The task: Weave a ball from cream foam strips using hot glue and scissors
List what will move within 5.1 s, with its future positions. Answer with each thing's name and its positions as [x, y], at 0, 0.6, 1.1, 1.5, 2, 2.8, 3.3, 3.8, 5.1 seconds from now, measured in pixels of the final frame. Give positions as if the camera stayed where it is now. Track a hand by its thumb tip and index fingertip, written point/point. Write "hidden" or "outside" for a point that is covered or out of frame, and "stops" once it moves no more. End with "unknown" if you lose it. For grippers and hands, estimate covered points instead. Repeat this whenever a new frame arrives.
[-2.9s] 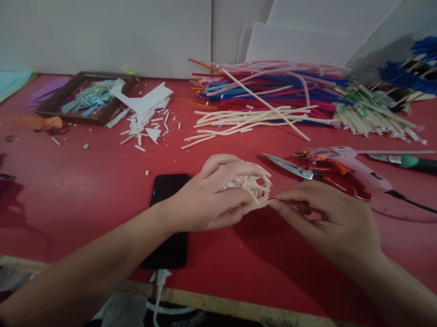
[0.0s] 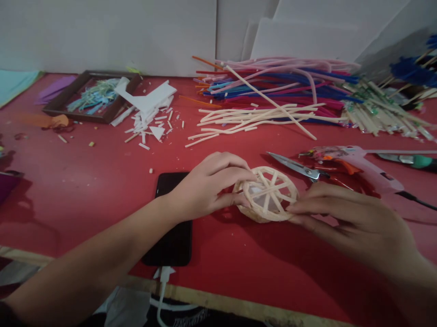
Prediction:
cream woven foam-strip ball: [266, 194] [266, 195] [265, 195] [268, 191] [269, 190] [268, 190] [267, 190] [267, 189] [257, 194]
left hand: [253, 209]/[256, 180] [246, 185]/[254, 184] [240, 172]/[237, 180] [243, 190]/[235, 198] [249, 184]/[244, 201] [215, 142]/[213, 151] [149, 99]/[148, 115] [143, 99]/[154, 109] [264, 217]/[264, 216]
right hand: [292, 211]/[286, 213] [292, 214]/[286, 212] [292, 213]/[285, 210] [296, 212]/[291, 209] [293, 210]/[288, 209] [292, 209]/[287, 209] [290, 208]/[286, 209] [290, 208]/[286, 211] [272, 215]/[262, 213]

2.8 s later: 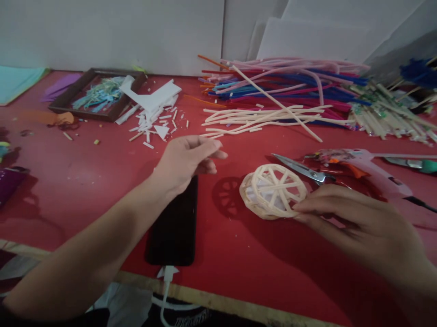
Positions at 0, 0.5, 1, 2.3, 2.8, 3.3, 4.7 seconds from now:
cream woven foam-strip ball: [274, 192] [272, 191] [273, 191] [263, 195] stops
left hand: [220, 142]/[218, 151] [155, 98]/[153, 113] [149, 97]/[160, 108] [270, 219]/[269, 217] [273, 220]/[266, 218] [272, 215]/[268, 217] [262, 221]/[268, 224]
right hand: [298, 212]/[292, 211] [297, 211]/[292, 212] [296, 210]/[292, 213] [277, 217]/[268, 214] [279, 218]/[266, 208] [279, 215]/[273, 216] [287, 214]/[276, 213]

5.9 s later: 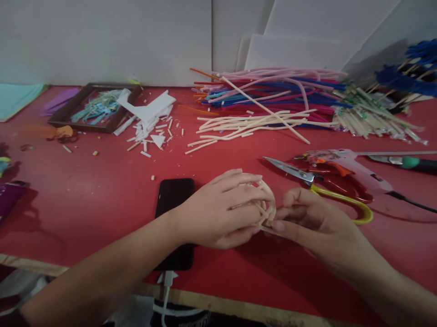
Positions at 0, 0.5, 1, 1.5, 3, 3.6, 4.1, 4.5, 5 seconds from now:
cream woven foam-strip ball: [253, 203] [252, 202] [252, 199] [250, 199] [251, 202] [253, 201] [253, 204] [259, 195] [262, 197]
left hand: [258, 224]/[259, 220] [261, 229]/[257, 218] [261, 226]/[257, 215] [260, 224]/[255, 216] [256, 225]/[259, 220] [263, 229]/[260, 222] [263, 234]/[261, 229] [266, 242]/[264, 165] [270, 250]/[268, 157]
right hand: [271, 224]/[281, 211] [267, 218]/[271, 212] [283, 213]/[272, 208] [279, 209]/[270, 210] [277, 230]/[276, 235] [275, 220]/[273, 223] [272, 217]/[265, 215] [278, 214]/[273, 216] [280, 219]/[276, 223]

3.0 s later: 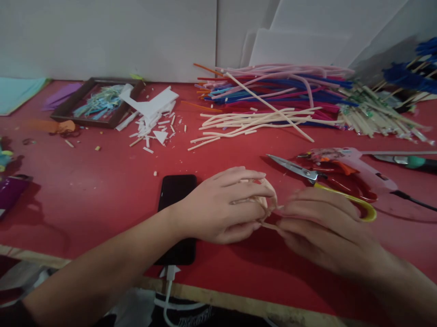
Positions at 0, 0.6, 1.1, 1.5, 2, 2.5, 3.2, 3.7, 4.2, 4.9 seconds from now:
cream woven foam-strip ball: [254, 199] [256, 198] [256, 201] [262, 191] [266, 194] [264, 194] [250, 189] stops
pink hot glue gun: [352, 163] [352, 163] [352, 163] [352, 163] [352, 163] [352, 163] [352, 163] [352, 163] [352, 163] [401, 141]
left hand: [259, 222]/[262, 216] [266, 225]/[263, 219] [266, 230]/[263, 225] [269, 238]/[269, 161] [273, 246]/[274, 152] [270, 236]/[272, 168] [255, 207]/[259, 210] [257, 205]/[261, 210] [253, 205]/[260, 208] [256, 205]/[258, 210]
right hand: [279, 227]/[278, 231] [278, 217]/[276, 220] [275, 214]/[268, 212] [282, 211]/[276, 212] [283, 216]/[280, 220] [282, 215]/[277, 222] [280, 200]/[277, 198] [270, 210]/[269, 212] [276, 228]/[270, 221] [369, 163]/[372, 168]

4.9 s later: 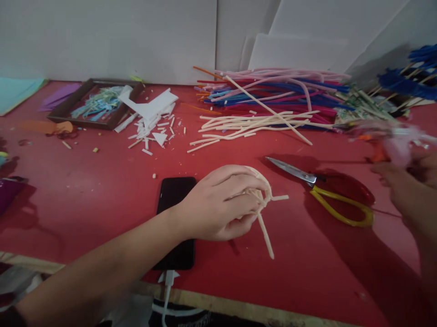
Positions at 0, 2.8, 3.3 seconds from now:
pink hot glue gun: [398, 145] [403, 178] [396, 179]
left hand: [256, 208]/[258, 213] [266, 171]/[270, 178] [155, 113]/[148, 106]
right hand: [367, 167]/[370, 171] [334, 191]/[329, 189] [335, 190]/[328, 192]

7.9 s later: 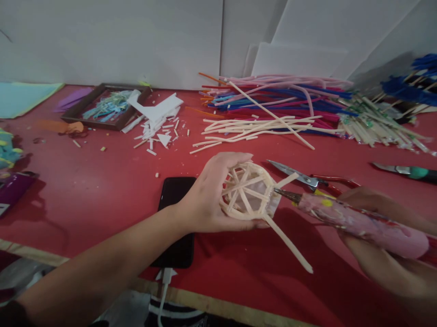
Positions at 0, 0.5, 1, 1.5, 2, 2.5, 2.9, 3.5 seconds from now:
pink hot glue gun: [367, 228] [365, 180] [358, 171] [364, 174] stops
left hand: [262, 230]/[255, 160] [262, 221]/[245, 158] [263, 230]/[260, 187] [263, 225]/[258, 193] [265, 210]/[264, 205] [267, 216]/[260, 200] [268, 222]/[263, 170] [266, 222]/[265, 172]
right hand: [341, 221]/[338, 213] [346, 195]/[351, 196] [353, 181]/[365, 190] [272, 230]/[269, 227] [282, 225]/[276, 223] [306, 199]/[334, 226] [297, 191]/[293, 192] [304, 199]/[311, 207]

